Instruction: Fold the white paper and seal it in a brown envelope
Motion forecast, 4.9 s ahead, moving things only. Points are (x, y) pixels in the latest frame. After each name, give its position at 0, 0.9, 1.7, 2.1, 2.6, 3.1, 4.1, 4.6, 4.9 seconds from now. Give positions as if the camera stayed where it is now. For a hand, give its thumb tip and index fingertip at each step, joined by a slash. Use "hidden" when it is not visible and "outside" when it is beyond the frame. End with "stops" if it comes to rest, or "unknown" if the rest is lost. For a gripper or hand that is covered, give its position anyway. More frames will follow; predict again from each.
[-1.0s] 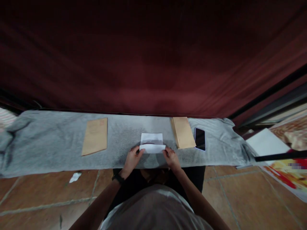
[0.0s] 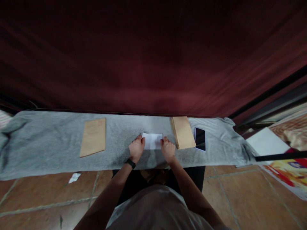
white paper: (152, 141) (152, 140) (151, 142) (152, 142) (153, 141) (153, 140) (151, 141) (157, 134) (155, 140)
left hand: (144, 139)/(141, 139) (152, 144)/(155, 137) (146, 147)/(145, 137) (146, 147)/(145, 138) (150, 144)/(149, 136) (150, 144)/(149, 135) (144, 143)/(140, 136) (147, 137)/(145, 134) (147, 145)/(142, 134)
right hand: (162, 141)/(164, 140) (154, 147)/(155, 138) (159, 145)/(161, 138) (147, 143)/(147, 136) (152, 144)/(152, 136) (152, 144)/(152, 136) (158, 147)/(161, 138) (159, 141)/(154, 138) (161, 144)/(160, 140)

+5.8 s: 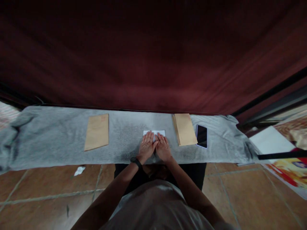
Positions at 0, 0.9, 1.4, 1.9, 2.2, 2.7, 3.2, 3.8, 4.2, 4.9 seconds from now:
left hand: (156, 142)/(154, 134) (149, 145)/(148, 135) (149, 145)/(148, 136) (146, 144)/(146, 135) (148, 152)/(147, 143) (152, 146)/(149, 137) (152, 140)/(148, 131) (149, 141)/(147, 132) (142, 142)/(141, 133) (145, 147)/(148, 141)
right hand: (157, 144)/(156, 136) (160, 141)/(162, 133) (153, 140)/(153, 134) (158, 140)/(160, 132) (158, 140)/(160, 132) (158, 140)/(160, 132) (157, 140)/(159, 132) (159, 146)/(161, 138) stops

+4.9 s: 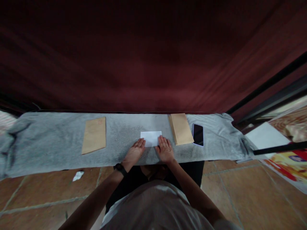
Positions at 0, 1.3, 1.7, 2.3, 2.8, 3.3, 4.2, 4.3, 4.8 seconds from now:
left hand: (142, 149)/(145, 143) (141, 142)/(143, 137) (150, 147)/(151, 139) (147, 149)/(146, 140) (146, 149)/(146, 140) (145, 149)/(146, 140) (148, 146)/(148, 137) stops
right hand: (157, 147)/(159, 138) (154, 145)/(154, 137) (153, 148)/(152, 140) (157, 148)/(159, 139) (155, 146)/(156, 138) (151, 148)/(151, 140) (155, 145)/(155, 137) (155, 145)/(156, 137) (152, 148)/(153, 141)

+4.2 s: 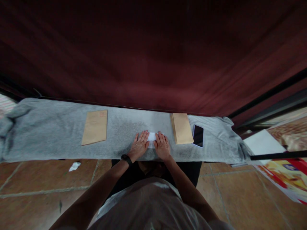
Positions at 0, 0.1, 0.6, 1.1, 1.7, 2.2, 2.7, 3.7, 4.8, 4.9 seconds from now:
left hand: (148, 143)/(149, 134) (148, 142)/(149, 134) (148, 143)/(149, 134) (146, 145)/(144, 135) (145, 155)/(144, 145) (146, 156)/(145, 145) (150, 145)/(148, 135) (153, 142)/(153, 134) (147, 142)/(146, 133) (147, 142)/(146, 133)

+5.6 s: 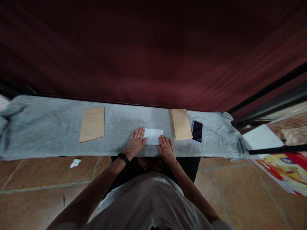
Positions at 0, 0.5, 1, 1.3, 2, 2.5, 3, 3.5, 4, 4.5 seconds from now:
white paper: (152, 137) (151, 138) (150, 137) (150, 137) (152, 122) (152, 135) (152, 134) (148, 135) (147, 135) (150, 136)
brown envelope: (93, 124) (93, 124) (93, 124) (93, 124) (93, 124) (93, 124) (93, 124) (93, 124) (97, 124) (113, 127)
left hand: (146, 139)/(145, 130) (152, 149)/(153, 139) (147, 148)/(147, 138) (142, 142)/(145, 136) (142, 129)/(147, 125) (143, 144)/(146, 138) (146, 145)/(144, 136) (122, 136)/(119, 129) (98, 129)/(99, 129) unknown
right hand: (160, 146)/(159, 138) (159, 147)/(159, 138) (160, 146)/(159, 139) (160, 138)/(158, 132) (161, 129)/(158, 128) (158, 143)/(154, 140) (150, 138)/(150, 131) (152, 139)/(154, 131) (151, 140)/(154, 131) (151, 136)/(151, 131)

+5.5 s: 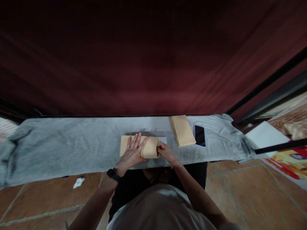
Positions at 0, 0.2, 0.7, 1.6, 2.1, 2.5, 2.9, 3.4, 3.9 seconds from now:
white paper: (161, 141) (161, 141) (161, 141) (161, 141) (161, 141) (161, 141) (156, 144) stops
brown envelope: (139, 146) (141, 148) (143, 150) (144, 150) (140, 150) (139, 149) (129, 144) (127, 141) (126, 142)
left hand: (146, 157)/(146, 139) (144, 159)/(147, 140) (147, 161)/(150, 141) (148, 161)/(153, 142) (146, 162)/(151, 142) (144, 159)/(152, 144) (136, 149)/(136, 131) stops
right hand: (157, 149)/(152, 146) (157, 150)/(153, 149) (161, 148)/(160, 149) (164, 149)/(160, 150) (155, 155)/(150, 151) unknown

